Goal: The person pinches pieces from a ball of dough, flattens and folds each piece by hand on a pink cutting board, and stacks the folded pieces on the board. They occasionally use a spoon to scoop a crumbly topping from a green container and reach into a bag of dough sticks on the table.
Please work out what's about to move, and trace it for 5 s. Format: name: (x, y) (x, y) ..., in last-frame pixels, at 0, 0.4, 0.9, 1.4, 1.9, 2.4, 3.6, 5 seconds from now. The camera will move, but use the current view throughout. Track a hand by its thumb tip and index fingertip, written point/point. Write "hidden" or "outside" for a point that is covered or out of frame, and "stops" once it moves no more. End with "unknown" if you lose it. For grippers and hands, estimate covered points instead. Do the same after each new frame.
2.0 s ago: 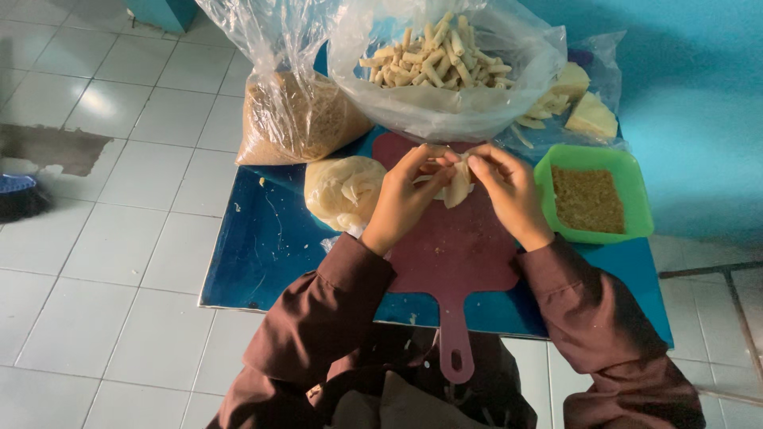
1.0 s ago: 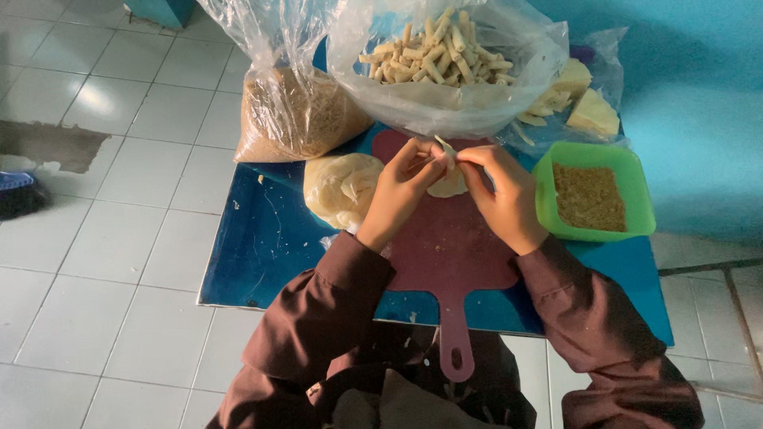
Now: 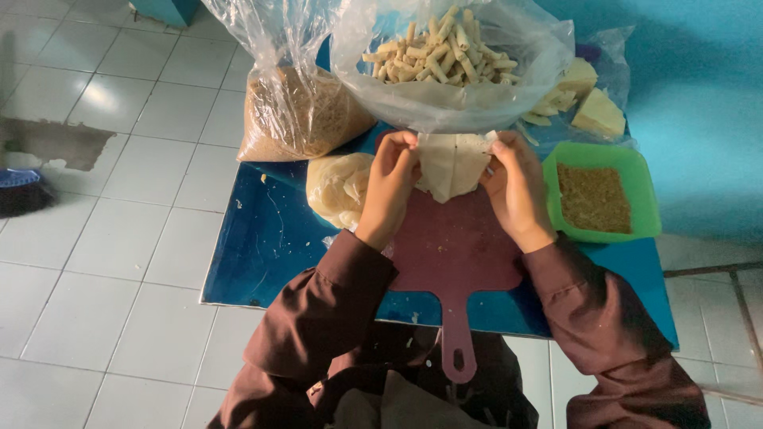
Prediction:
thin pale dough wrapper: (467, 161) (488, 151) (460, 173) (446, 180) (447, 180) (433, 182) hidden hidden
thin pale dough wrapper: (435, 164) (428, 181) (407, 224) (404, 220) (401, 216) (398, 211) (445, 179) (456, 194)
left hand: (415, 146)/(418, 140) (411, 144)/(429, 148) (447, 167)/(459, 149) (431, 177)/(424, 160) (435, 179)/(425, 162) (391, 124)/(415, 135) (421, 179)/(417, 169) (428, 174)/(426, 156)
right hand: (499, 142)/(493, 138) (534, 134)/(526, 131) (481, 159)/(464, 147) (457, 182)/(466, 168) (459, 183)/(466, 171) (444, 180)/(443, 167) (458, 188)/(458, 161) (582, 108)/(582, 93)

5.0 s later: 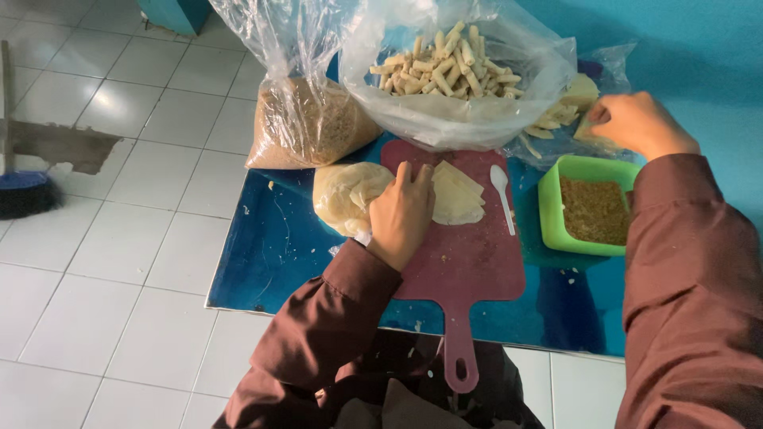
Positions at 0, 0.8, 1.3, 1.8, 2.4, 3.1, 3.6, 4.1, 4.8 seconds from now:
small stack of triangular dough wrappers: (595, 130) (616, 121) (576, 113) (449, 157) (445, 154) (453, 147) (444, 177) (426, 192) (408, 232)
thin pale dough wrapper: hidden hidden hidden hidden hidden hidden (477, 166) (494, 156) (440, 192)
left hand: (430, 185)/(429, 168) (437, 192)/(434, 178) (464, 193)/(475, 182) (437, 168)/(441, 154) (430, 162)/(443, 154) (444, 173)/(452, 148) (429, 181)/(440, 164) (413, 163)/(437, 154) (432, 195)/(429, 186)
right hand: (582, 124)/(582, 109) (640, 89)/(636, 89) (605, 82)/(601, 75) (461, 182)/(459, 170) (464, 179)/(457, 173) (460, 179)/(463, 170) (501, 143)/(494, 138) (532, 141)/(529, 134) (448, 199)/(452, 191)

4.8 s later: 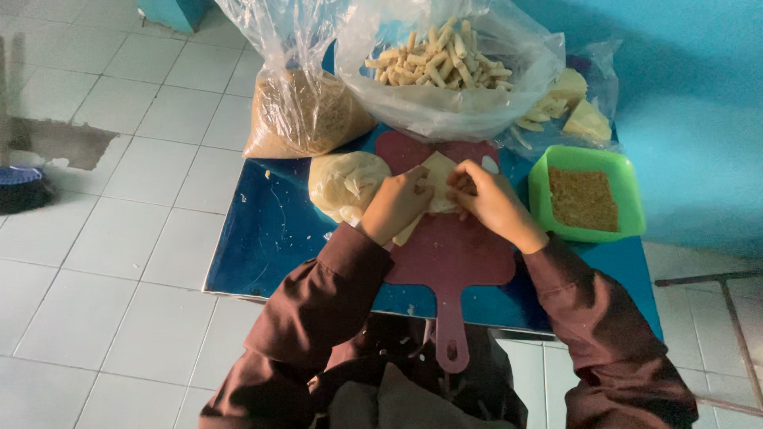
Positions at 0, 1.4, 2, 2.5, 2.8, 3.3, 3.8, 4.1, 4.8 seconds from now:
small stack of triangular dough wrappers: (408, 226) hidden (430, 179) (445, 157) (452, 148) (447, 151) (405, 164) (409, 193) hidden
thin pale dough wrapper: hidden hidden hidden hidden hidden hidden (477, 136) (437, 144) (432, 182)
left hand: (432, 189)/(428, 180) (429, 187)/(419, 170) (426, 140)/(431, 128) (434, 151)/(449, 154) (442, 162)/(456, 150) (442, 163)/(449, 151) (398, 138)/(411, 134) (424, 143)/(443, 149) (422, 188)/(413, 169)
right hand: (448, 193)/(452, 185) (456, 191)/(455, 181) (436, 192)/(433, 179) (456, 178)/(457, 166) (456, 173)/(465, 156) (469, 157)/(469, 156) (519, 118)/(503, 114) (442, 168)/(441, 165) (440, 197)/(447, 183)

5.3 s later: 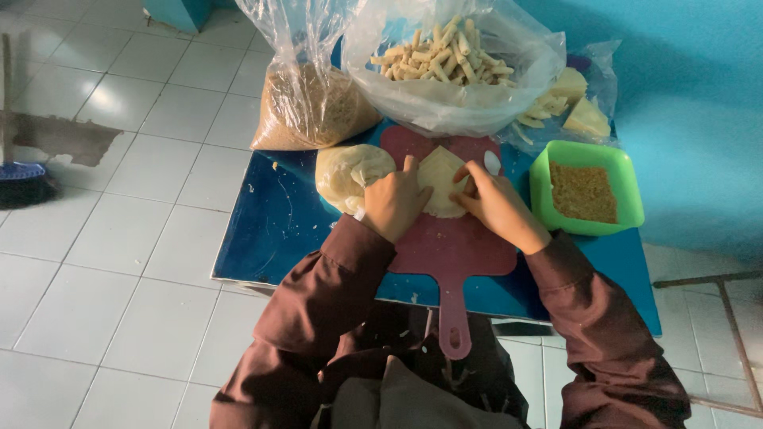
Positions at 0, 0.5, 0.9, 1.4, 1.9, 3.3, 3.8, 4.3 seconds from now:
small stack of triangular dough wrappers: hidden hidden (439, 164) (448, 164) (455, 160) (403, 217) hidden hidden
thin pale dough wrapper: (442, 184) (441, 183) (443, 202) (443, 202) (443, 202) hidden hidden hidden
thin pale dough wrapper: hidden hidden hidden hidden hidden (450, 177) (440, 193) (439, 190)
left hand: (432, 190)/(411, 167) (430, 181)/(405, 160) (432, 168)/(437, 138) (436, 159)/(452, 159) (444, 162)/(459, 155) (442, 180)/(448, 179) (428, 198)/(429, 186) (428, 195)/(424, 182)
right hand: (452, 197)/(459, 181) (450, 195)/(460, 180) (453, 183)/(453, 177) (464, 167)/(465, 160) (465, 171)/(471, 157) (473, 167)/(471, 152) (452, 210)/(460, 199) (453, 204)/(460, 192)

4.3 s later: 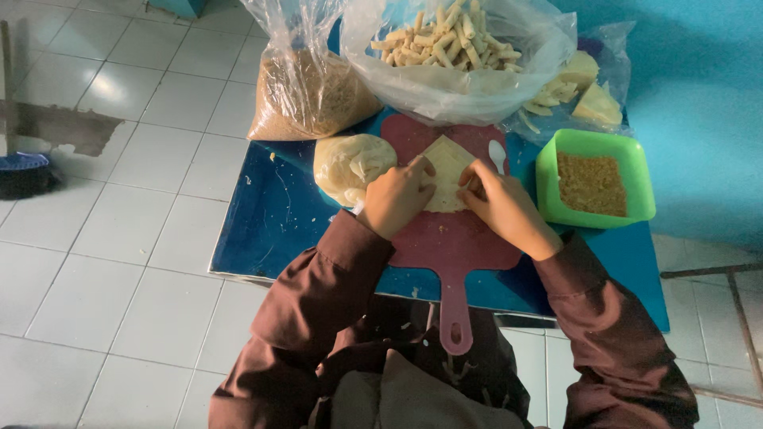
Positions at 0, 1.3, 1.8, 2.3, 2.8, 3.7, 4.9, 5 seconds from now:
small stack of triangular dough wrappers: hidden hidden hidden (417, 208) (460, 171) (463, 150) (397, 176) (403, 195)
left hand: (434, 186)/(430, 172) (435, 187)/(424, 168) (431, 187)/(420, 168) (443, 161)/(437, 154) (447, 163)/(452, 149) (456, 174)/(451, 124) (400, 135)/(411, 131) (416, 143)/(438, 147)
right hand: (460, 195)/(466, 182) (460, 196)/(462, 186) (459, 195)/(461, 185) (462, 185)/(461, 178) (483, 162)/(496, 136) (468, 173)/(472, 162) (543, 127)/(528, 129) (544, 132)/(535, 131)

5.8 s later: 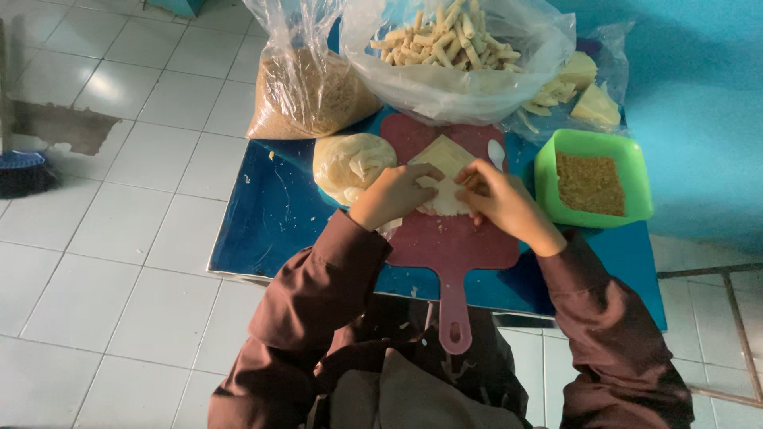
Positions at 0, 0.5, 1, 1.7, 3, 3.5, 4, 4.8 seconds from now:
small stack of triangular dough wrappers: hidden hidden hidden (443, 181) (447, 206) stops
small stack of triangular dough wrappers: (595, 106) (595, 106) (595, 106) (595, 106) (595, 106) (595, 106) (598, 114) (670, 65)
left hand: (434, 192)/(440, 178) (427, 202)/(437, 176) (436, 188)/(416, 165) (429, 182)/(431, 150) (425, 214)/(438, 198) (424, 215)/(437, 198) (426, 217)/(439, 199) (436, 204)/(443, 183)
right hand: (457, 194)/(459, 184) (451, 202)/(459, 182) (455, 199)/(464, 176) (469, 181)/(467, 181) (459, 202)/(466, 187) (583, 100)/(578, 91) (580, 98)/(573, 94) (705, 24)/(703, 22)

